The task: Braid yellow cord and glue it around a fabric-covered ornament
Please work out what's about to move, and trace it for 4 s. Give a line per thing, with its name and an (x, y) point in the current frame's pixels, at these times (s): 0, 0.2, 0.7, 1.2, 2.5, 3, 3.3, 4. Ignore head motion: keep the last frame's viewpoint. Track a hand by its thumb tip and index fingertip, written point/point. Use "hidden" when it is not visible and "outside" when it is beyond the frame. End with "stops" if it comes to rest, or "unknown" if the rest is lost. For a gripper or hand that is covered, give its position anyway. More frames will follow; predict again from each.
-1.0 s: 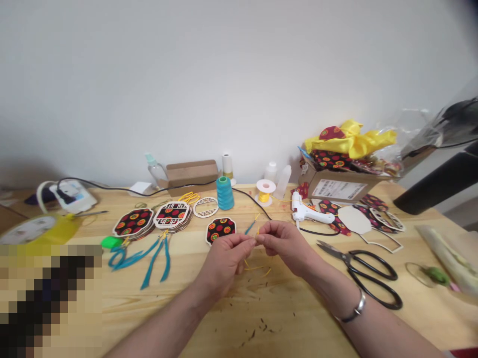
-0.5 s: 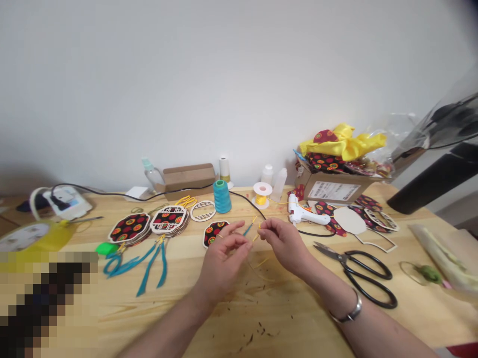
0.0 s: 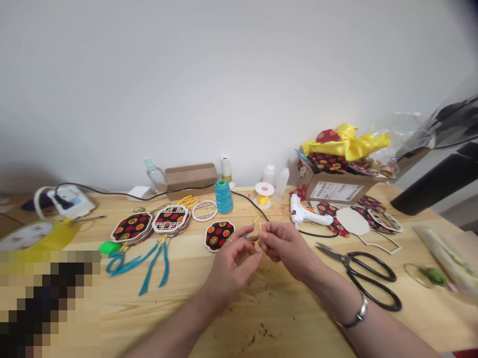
yellow cord: (261, 233) (257, 241) (257, 245) (257, 244) (255, 238) (258, 242) (254, 239) (259, 238)
left hand: (261, 252)/(258, 258) (258, 246)/(254, 239) (258, 245)/(261, 248) (257, 246)/(260, 250) (256, 244)/(261, 247) (259, 244)/(259, 254) (256, 242)/(254, 253) (254, 246)/(254, 253)

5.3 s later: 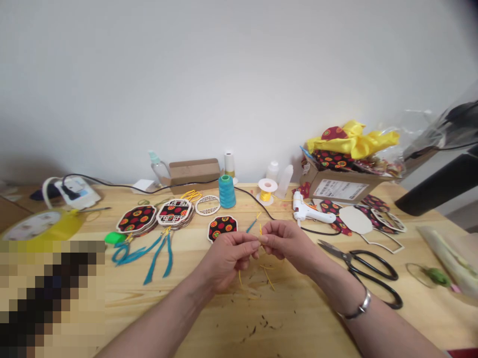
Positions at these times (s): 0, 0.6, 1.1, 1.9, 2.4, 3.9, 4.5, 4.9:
yellow cord: (261, 239) (255, 233) (249, 231) (260, 235) (261, 236) (265, 231) (260, 236) (261, 235)
left hand: (262, 243)/(264, 244) (255, 234)/(256, 239) (250, 229)/(251, 235) (260, 238)/(261, 240) (260, 236)/(262, 241) (267, 254)/(267, 260) (261, 242)/(267, 243) (263, 242)/(267, 243)
right hand: (257, 237)/(263, 242) (262, 231)/(266, 244) (256, 267)/(250, 271) (258, 230)/(263, 239) (259, 229)/(265, 237) (264, 226)/(268, 235) (260, 237)/(264, 244) (258, 237)/(265, 243)

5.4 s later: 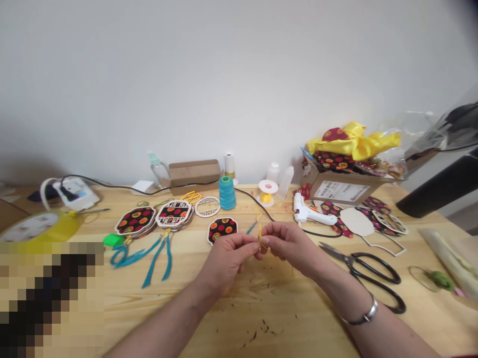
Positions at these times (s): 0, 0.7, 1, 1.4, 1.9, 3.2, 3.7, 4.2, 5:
yellow cord: (260, 239) (249, 234) (253, 234) (262, 237) (265, 238) (267, 235) (267, 233) (262, 239) (262, 242)
left hand: (261, 243)/(264, 245) (251, 233)/(251, 238) (253, 234)/(253, 237) (260, 243)/(264, 246) (264, 244)/(266, 248) (266, 254)/(265, 257) (270, 257)/(264, 265) (262, 244)/(266, 247) (262, 245)/(264, 249)
right hand: (260, 238)/(262, 245) (254, 275)/(251, 279) (264, 236)/(263, 242) (256, 236)/(264, 242) (260, 235)/(268, 243) (268, 228)/(269, 237) (264, 232)/(269, 239) (262, 239)/(267, 247) (263, 240)/(264, 248)

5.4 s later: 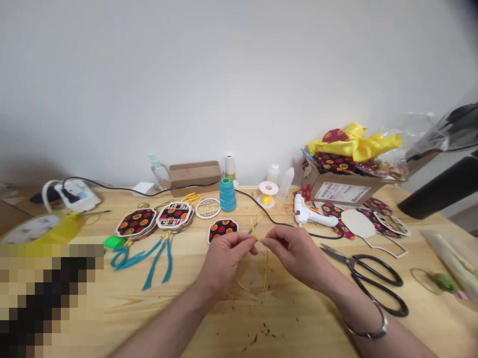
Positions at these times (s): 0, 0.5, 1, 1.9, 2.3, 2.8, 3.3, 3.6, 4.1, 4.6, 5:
yellow cord: (255, 238) (251, 234) (263, 239) (261, 239) (264, 236) (266, 236) (265, 235) (263, 237) stops
left hand: (256, 238)/(258, 245) (252, 235)/(253, 241) (262, 245)/(267, 245) (262, 243)/(264, 250) (259, 242)/(260, 250) (268, 261)/(269, 267) (252, 236)/(240, 219) (264, 251)/(256, 226) (262, 246)/(265, 251) stops
right hand: (266, 240)/(271, 254) (253, 285)/(256, 289) (258, 237)/(265, 245) (258, 241)/(263, 246) (264, 236)/(269, 243) (263, 235)/(269, 242) (262, 237)/(269, 247) (262, 241)/(267, 249) (261, 245)/(267, 250) (259, 245)/(267, 249) (259, 241)/(263, 248)

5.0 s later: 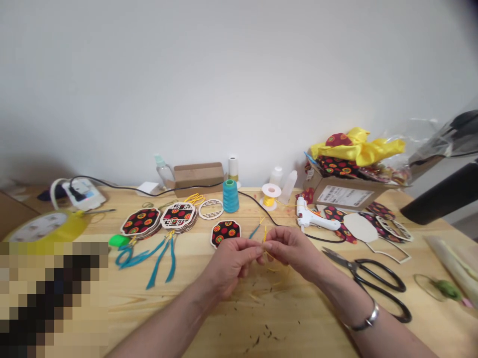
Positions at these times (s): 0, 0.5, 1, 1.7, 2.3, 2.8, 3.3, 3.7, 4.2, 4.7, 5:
yellow cord: (264, 242) (255, 238) (259, 235) (267, 240) (265, 241) (269, 238) (271, 236) (268, 240) (267, 242) (262, 238) (256, 236)
left hand: (265, 247)/(267, 251) (256, 236)/(257, 243) (258, 238)/(256, 242) (264, 244)/(265, 251) (264, 246)/(266, 253) (262, 248)/(261, 254) (271, 261)/(268, 268) (267, 250)/(271, 249) (268, 253)/(272, 254) (262, 243)/(264, 249) (256, 236)/(257, 243)
right hand: (262, 242)/(266, 250) (263, 259)/(263, 266) (266, 240)/(267, 252) (267, 238)/(273, 246) (263, 243)/(269, 248) (271, 235)/(274, 244) (266, 240)/(273, 246) (268, 245)/(274, 253) (265, 248)/(271, 251) (266, 238)/(268, 250) (266, 242)/(273, 256)

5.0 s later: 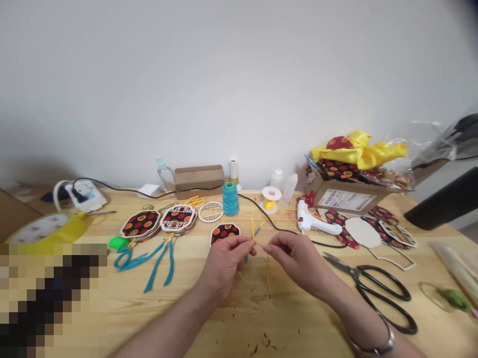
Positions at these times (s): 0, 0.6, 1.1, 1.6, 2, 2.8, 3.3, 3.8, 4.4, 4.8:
yellow cord: (255, 240) (253, 238) (262, 244) (266, 245) (264, 243) (270, 241) (268, 238) (266, 243) (265, 249) (259, 242)
left hand: (255, 240)/(257, 247) (254, 240)/(255, 245) (263, 248)/(266, 251) (264, 249)/(267, 256) (263, 249)/(265, 257) (267, 262)/(267, 267) (266, 253)/(261, 251) (265, 252)/(268, 257) (263, 252)/(266, 256) (258, 244)/(259, 253)
right hand: (265, 246)/(272, 260) (258, 277)/(259, 281) (260, 243)/(264, 248) (265, 241)/(269, 249) (261, 244)/(266, 251) (270, 238)/(271, 247) (265, 242)/(271, 251) (262, 247)/(268, 254) (262, 247)/(266, 255) (268, 244)/(277, 259)

